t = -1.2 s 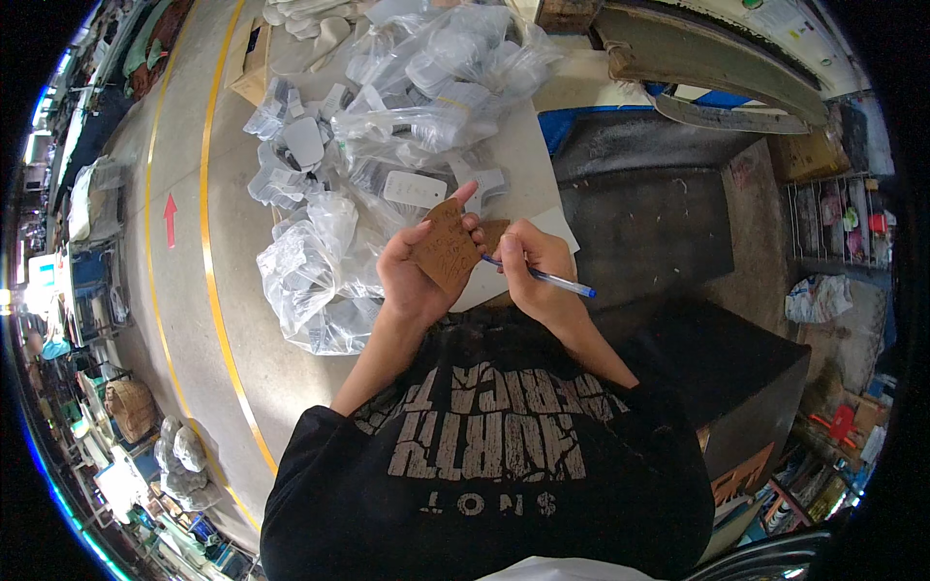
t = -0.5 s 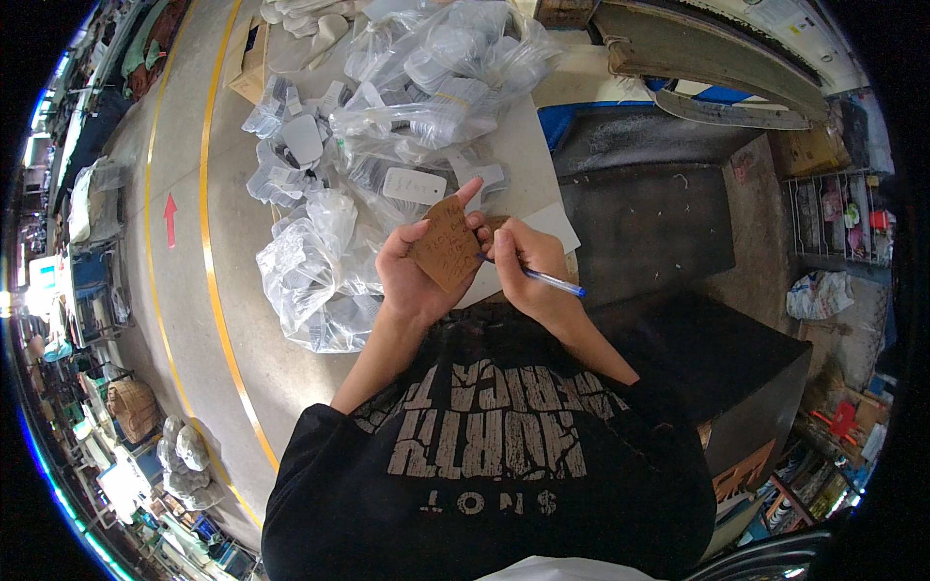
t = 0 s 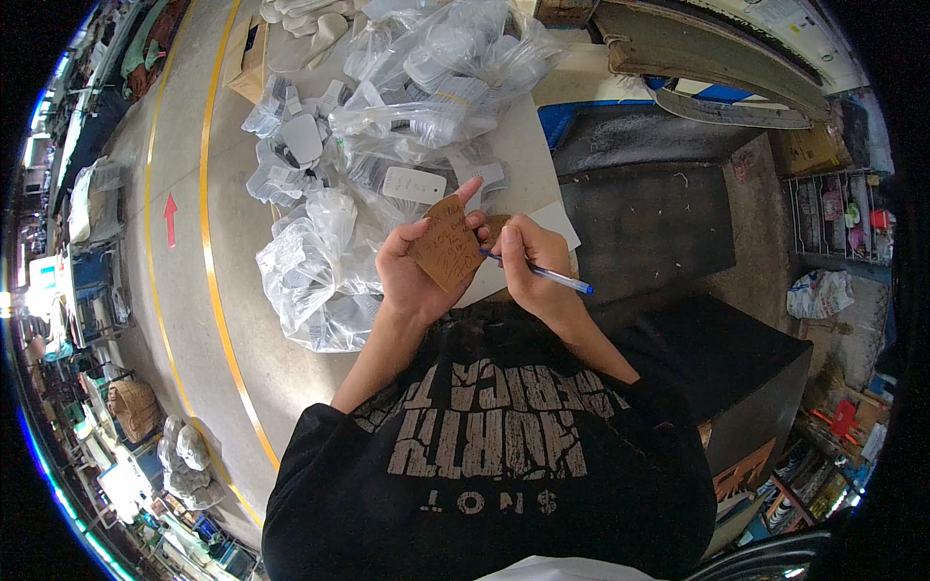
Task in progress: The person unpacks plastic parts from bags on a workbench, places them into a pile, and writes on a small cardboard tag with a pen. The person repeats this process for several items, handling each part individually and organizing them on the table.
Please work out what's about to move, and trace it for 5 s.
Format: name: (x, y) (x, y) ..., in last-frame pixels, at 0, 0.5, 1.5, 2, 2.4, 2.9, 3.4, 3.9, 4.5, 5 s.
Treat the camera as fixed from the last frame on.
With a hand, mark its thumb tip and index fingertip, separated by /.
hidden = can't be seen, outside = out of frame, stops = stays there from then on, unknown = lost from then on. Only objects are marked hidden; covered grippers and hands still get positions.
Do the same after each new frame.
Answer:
brown cardboard tag with handwritten numbers: (446, 247) (455, 248) (440, 245) (439, 245) (440, 246) (439, 245) (440, 244) (439, 244) (421, 234) (405, 230)
blue ballpoint pen: (538, 270) (544, 269) (533, 281) (528, 281) (527, 281) (533, 281) (538, 277) (524, 284) (599, 220) (505, 228)
left hand: (418, 219)/(471, 181) (408, 206)/(460, 202) (405, 229)/(464, 186) (402, 228)/(462, 186) (404, 227)/(464, 186) (402, 228)/(462, 186) (401, 229)/(462, 186) (400, 230)/(462, 185) (392, 223)/(438, 179) (380, 224)/(409, 188)
right hand: (500, 229)/(502, 248) (513, 226)/(508, 251) (496, 240)/(498, 261) (492, 241)/(492, 258) (489, 240)/(490, 258) (499, 239)/(499, 260) (504, 236)/(502, 260) (479, 250)/(490, 263) (561, 197)/(546, 192) (511, 230)/(509, 214)

